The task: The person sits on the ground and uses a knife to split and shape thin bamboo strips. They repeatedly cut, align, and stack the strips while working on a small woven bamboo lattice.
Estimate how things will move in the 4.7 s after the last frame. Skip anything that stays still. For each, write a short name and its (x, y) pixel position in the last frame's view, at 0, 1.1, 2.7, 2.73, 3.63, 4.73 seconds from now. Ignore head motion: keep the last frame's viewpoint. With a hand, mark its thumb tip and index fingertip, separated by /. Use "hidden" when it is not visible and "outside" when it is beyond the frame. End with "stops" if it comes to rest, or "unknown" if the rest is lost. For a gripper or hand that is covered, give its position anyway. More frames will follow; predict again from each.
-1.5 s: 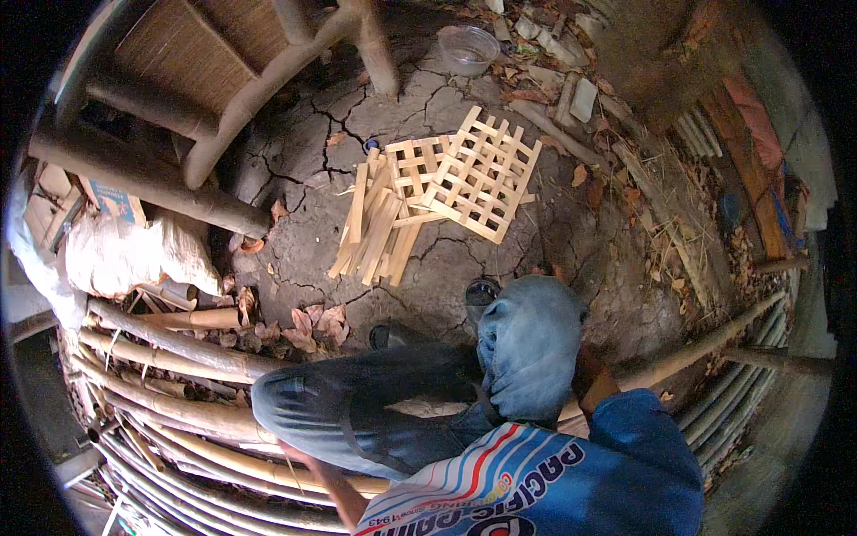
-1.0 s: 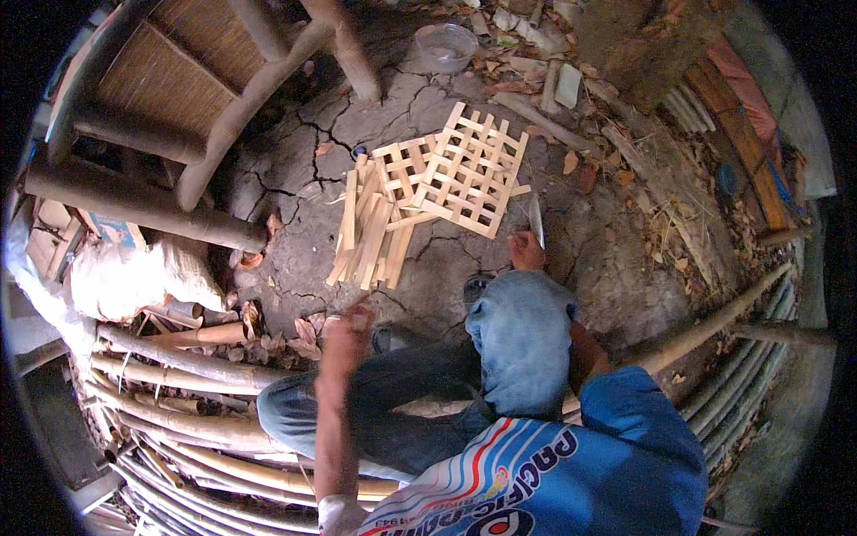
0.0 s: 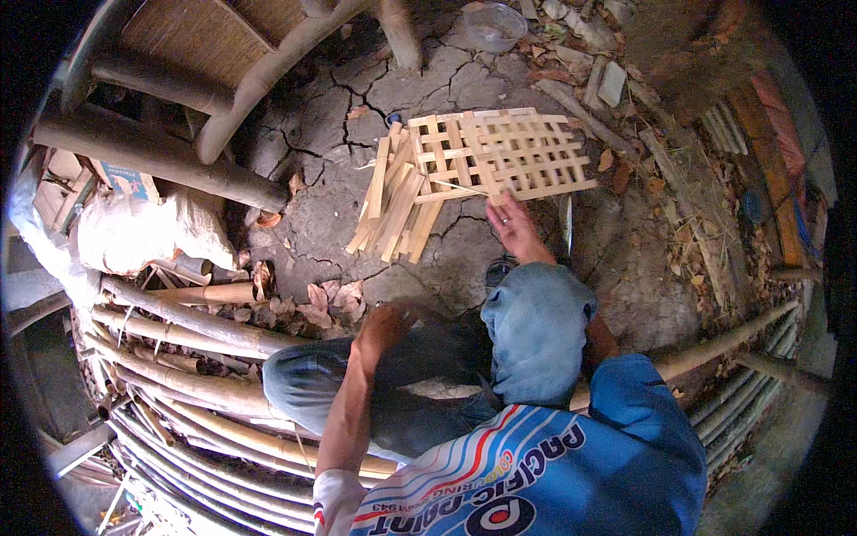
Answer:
large woven bamboo lattice: (528, 155) (532, 147) (545, 161) stops
small woven bamboo lattice: (445, 155) (448, 150) (477, 162) stops
left hand: (417, 317)/(417, 306) (419, 318)/(422, 307) (405, 316)/(403, 313) (405, 315)/(403, 314) (336, 434)/(344, 423) (340, 427)/(355, 420)
right hand: (505, 195)/(501, 192) (498, 170)/(492, 174) (538, 306)/(550, 282) (540, 309)/(551, 284) (604, 294)/(612, 267) (587, 261)/(602, 251)

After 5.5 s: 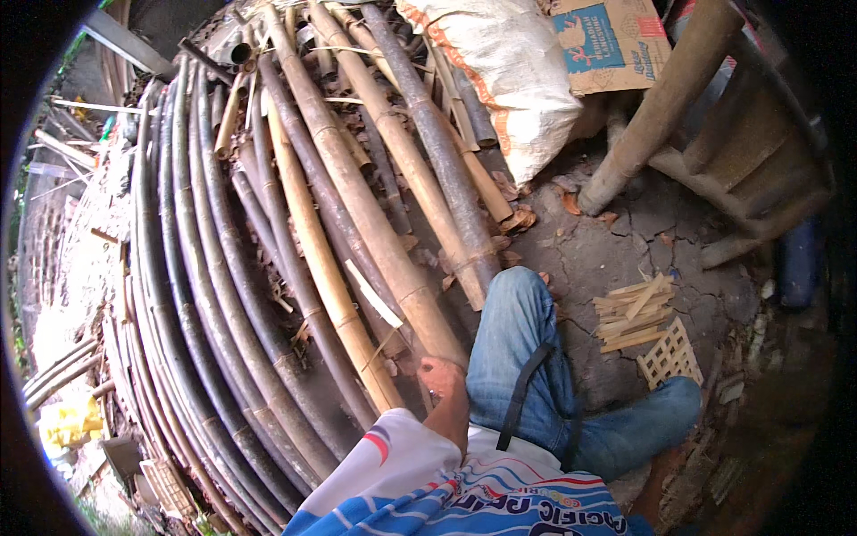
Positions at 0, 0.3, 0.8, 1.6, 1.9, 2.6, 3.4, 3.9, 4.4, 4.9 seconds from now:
long knife with black handle: hidden hidden hidden hidden (637, 436) (639, 440) (633, 465) (635, 458) (633, 468) (630, 479)
left hand: (420, 361)/(424, 367) (422, 361)/(425, 368) (420, 357)/(425, 364) (415, 353)/(415, 362) (420, 339)/(416, 346) (444, 314)/(432, 316) (502, 301)/(480, 281) (595, 318)/(600, 301) (592, 318)/(600, 302) (586, 326)/(584, 314)
right hand: (656, 443)/(664, 446) (645, 445)/(653, 448) (643, 442)/(649, 445) (646, 448)/(657, 445) (636, 448)/(646, 453) (633, 456)/(640, 458) (627, 475)/(635, 480) (629, 474)/(635, 481) (628, 479)/(633, 486) (627, 485)/(632, 490)

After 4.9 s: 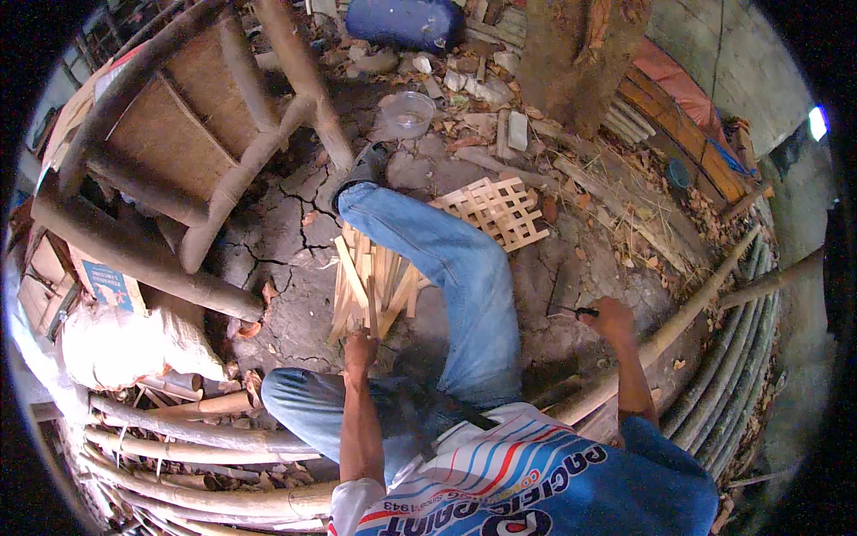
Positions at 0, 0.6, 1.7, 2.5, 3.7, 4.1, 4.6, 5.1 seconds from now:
long knife with black handle: (574, 311) (518, 218) (459, 270) (479, 268) (488, 269) (560, 285) stops
left hand: (377, 337)/(366, 333) (353, 318)/(353, 327) (330, 309)/(330, 312) (362, 318)/(361, 324) (389, 321)/(388, 320) (360, 316)/(356, 311) (370, 302)/(327, 298) (384, 299)/(364, 301)
right hand: (580, 317)/(592, 307) (517, 286)/(519, 275) (441, 300)/(447, 308) (460, 297)/(461, 308) (473, 291)/(472, 302) (548, 281)/(561, 280) (517, 358)/(532, 353) (517, 372)/(530, 367)

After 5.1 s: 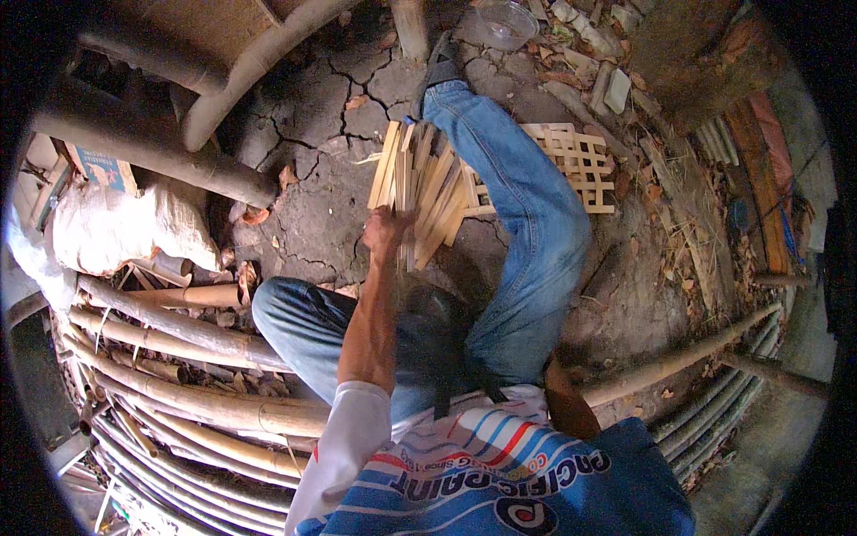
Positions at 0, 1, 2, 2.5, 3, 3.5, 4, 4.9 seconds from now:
bundle of bamboo strips: (416, 192) (405, 204) (407, 202) (421, 205) (414, 208) (418, 195) (412, 198) (427, 215)
left hand: (413, 219)/(389, 214) (390, 234)/(381, 226) (399, 218)/(384, 213) (420, 215)/(412, 217) (404, 211)/(414, 219) (418, 226)/(409, 212) (420, 236)/(414, 213) (435, 253)/(425, 217)
right hand: (527, 334)/(540, 333) (454, 217)/(452, 223) (434, 220)/(449, 214) (433, 222)/(444, 219) (426, 222)/(435, 219) (436, 219)/(420, 217) (418, 238)/(440, 190) (417, 252)/(426, 213)

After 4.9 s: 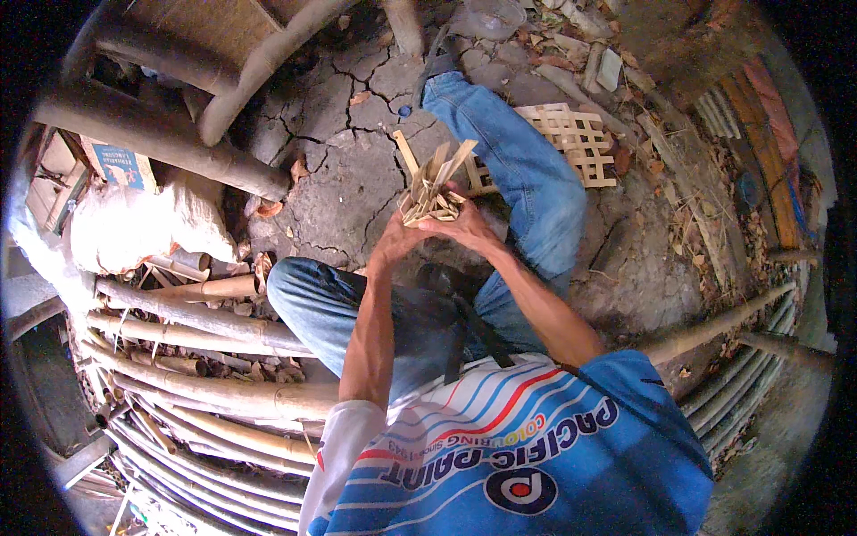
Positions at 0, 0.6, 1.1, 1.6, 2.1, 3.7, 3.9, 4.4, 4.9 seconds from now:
bundle of bamboo strips: (431, 192) (434, 197) (443, 197) (445, 199) (444, 198) (469, 223) (459, 215) (456, 192) (421, 231)
thin curled bamboo shaving: hidden hidden hidden hidden (446, 156) (483, 176) (472, 165) (446, 143) (365, 161)
left hand: (441, 227)/(430, 195) (439, 232)/(428, 196) (444, 229)/(433, 201) (454, 228)/(443, 197) (455, 227)/(443, 195) (482, 244)/(464, 200) (475, 233)/(460, 199) (467, 219)/(450, 187) (419, 216)/(425, 203)
right hand: (423, 227)/(431, 191) (426, 230)/(437, 188) (430, 223)/(448, 185) (429, 219)/(468, 157) (435, 218)/(453, 173) (471, 195)/(475, 187) (468, 188)/(468, 179) (500, 169)/(479, 164) (438, 170)/(435, 159)

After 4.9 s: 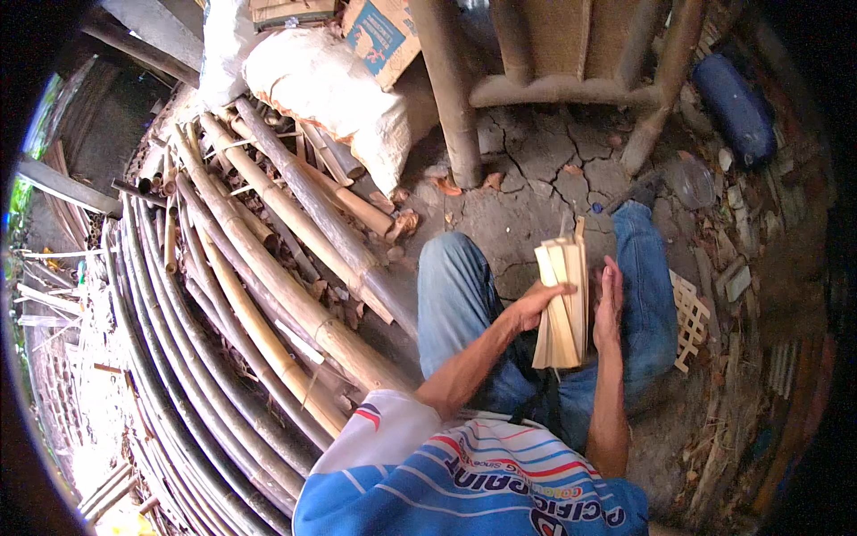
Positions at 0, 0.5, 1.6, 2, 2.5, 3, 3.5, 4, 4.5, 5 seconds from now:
bundle of bamboo strips: (562, 301) (570, 320) (553, 297) (557, 308) (523, 281) (542, 280) (544, 290) stops
flat bamboo strip: (578, 232) (578, 232) (578, 232) (578, 232) (580, 243) (599, 244) (572, 275) (605, 279) (613, 281) hidden
thin curled bamboo shaving: (565, 222) (631, 247) (573, 266) (643, 210) (624, 217) stops
left hand: (573, 291)/(577, 285) (583, 310)/(590, 307) (551, 271)/(572, 277) (555, 285)/(575, 295) (517, 255)/(525, 258) (540, 255)/(547, 259) (548, 263)/(559, 269) (547, 263)/(558, 273) stops
right hand: (610, 271)/(606, 261) (624, 261)/(619, 259) (585, 266)/(583, 271) (657, 227)/(649, 230) (560, 276)/(565, 268) (596, 264)/(594, 258) (571, 284)/(568, 283) (593, 290)/(595, 281) (596, 297)/(600, 288) (564, 300)/(569, 283)

